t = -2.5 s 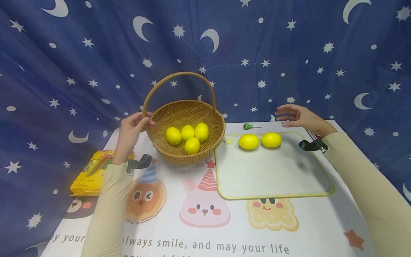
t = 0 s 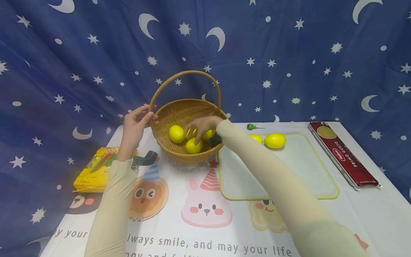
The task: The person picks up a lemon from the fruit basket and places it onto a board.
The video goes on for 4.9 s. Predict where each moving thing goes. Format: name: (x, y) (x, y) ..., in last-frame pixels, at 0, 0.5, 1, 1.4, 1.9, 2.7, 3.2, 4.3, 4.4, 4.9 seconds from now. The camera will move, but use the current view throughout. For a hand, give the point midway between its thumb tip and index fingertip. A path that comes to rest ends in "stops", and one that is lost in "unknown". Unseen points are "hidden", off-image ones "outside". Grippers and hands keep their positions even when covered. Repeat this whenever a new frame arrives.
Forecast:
yellow lemon: (194, 146) (191, 148) (192, 150) (192, 150) (192, 149) (192, 149) (188, 146) (179, 122) (178, 121) (191, 115)
right hand: (189, 141) (189, 146) (189, 150) (189, 152) (191, 152) (190, 151) (187, 146) (177, 122) (177, 120) (190, 114)

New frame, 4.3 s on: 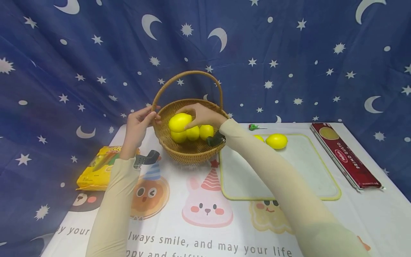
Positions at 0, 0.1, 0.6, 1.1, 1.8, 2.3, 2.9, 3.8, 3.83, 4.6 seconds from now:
yellow lemon: (180, 122) (180, 121) (192, 115) (226, 116) (282, 118) (306, 125) (303, 138) (302, 141) stops
right hand: (179, 122) (179, 119) (191, 114) (224, 115) (280, 118) (304, 124) (302, 137) (300, 139) stops

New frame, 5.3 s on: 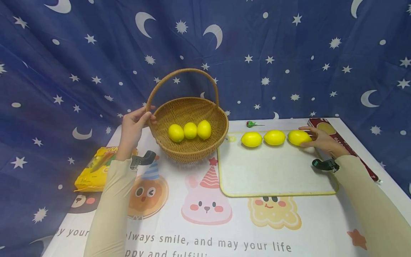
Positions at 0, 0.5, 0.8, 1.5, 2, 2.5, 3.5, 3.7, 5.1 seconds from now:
yellow lemon: (204, 129) (204, 129) (204, 129) (204, 129) (204, 129) (204, 129) (204, 129) (203, 131) (184, 145)
right hand: (297, 137) (304, 132) (309, 123) (285, 90) (234, 97) (200, 112) (194, 122) (195, 126) (190, 141)

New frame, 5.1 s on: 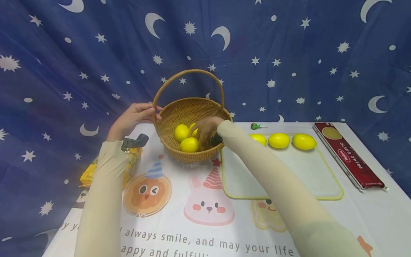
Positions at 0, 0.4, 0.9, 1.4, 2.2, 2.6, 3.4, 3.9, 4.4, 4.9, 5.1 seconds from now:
yellow lemon: (189, 145) (191, 147) (193, 149) (193, 148) (189, 146) (189, 146) (182, 127) (182, 118) (184, 113) (202, 115) (214, 122)
right hand: (194, 141) (193, 145) (191, 151) (191, 151) (188, 148) (187, 146) (182, 126) (181, 117) (183, 111) (202, 114) (214, 121)

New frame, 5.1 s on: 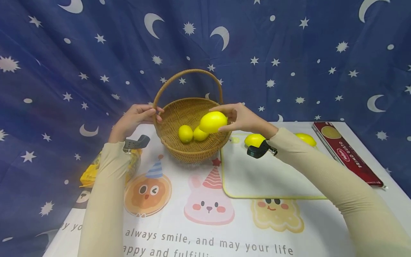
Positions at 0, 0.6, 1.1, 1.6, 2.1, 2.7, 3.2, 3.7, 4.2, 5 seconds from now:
yellow lemon: (213, 122) (239, 147) (242, 156) (241, 159) stops
right hand: (213, 121) (239, 146) (242, 155) (241, 158) (244, 159) (244, 158) (244, 158) (246, 156) (244, 126) (195, 115)

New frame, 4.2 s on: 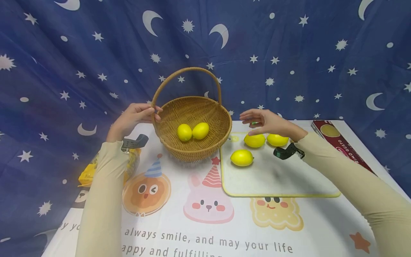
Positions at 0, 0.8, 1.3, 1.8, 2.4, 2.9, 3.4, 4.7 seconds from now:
yellow lemon: (200, 131) (200, 131) (200, 131) (200, 132) (200, 134) (202, 138) (202, 138) (185, 119)
right hand: (243, 125) (194, 114) (190, 120) (195, 124) (199, 131) (201, 137) (200, 135) (184, 119)

